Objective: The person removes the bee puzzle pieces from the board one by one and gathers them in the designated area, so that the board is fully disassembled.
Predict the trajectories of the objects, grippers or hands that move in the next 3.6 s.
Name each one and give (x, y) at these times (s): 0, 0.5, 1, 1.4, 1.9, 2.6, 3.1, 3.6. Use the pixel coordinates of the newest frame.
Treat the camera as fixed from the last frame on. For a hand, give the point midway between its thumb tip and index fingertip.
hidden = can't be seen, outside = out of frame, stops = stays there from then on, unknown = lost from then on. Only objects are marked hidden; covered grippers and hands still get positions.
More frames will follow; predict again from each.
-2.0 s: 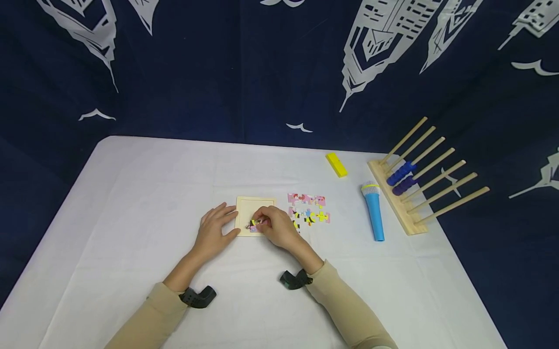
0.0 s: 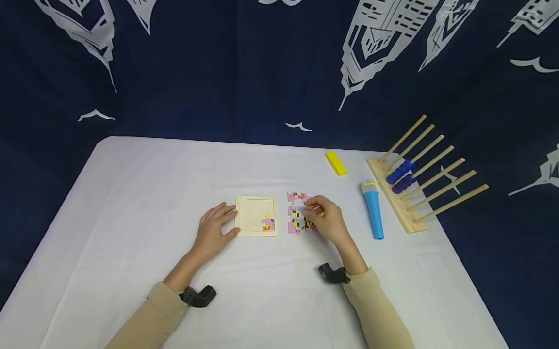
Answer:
pink and orange corner puzzle piece: (268, 225) (268, 225) (267, 223) (267, 223) (267, 223) (266, 223) (285, 217) (328, 223)
right hand: (310, 209) (272, 212) (269, 218) (269, 219) (270, 221) (271, 221) (290, 212) (335, 216)

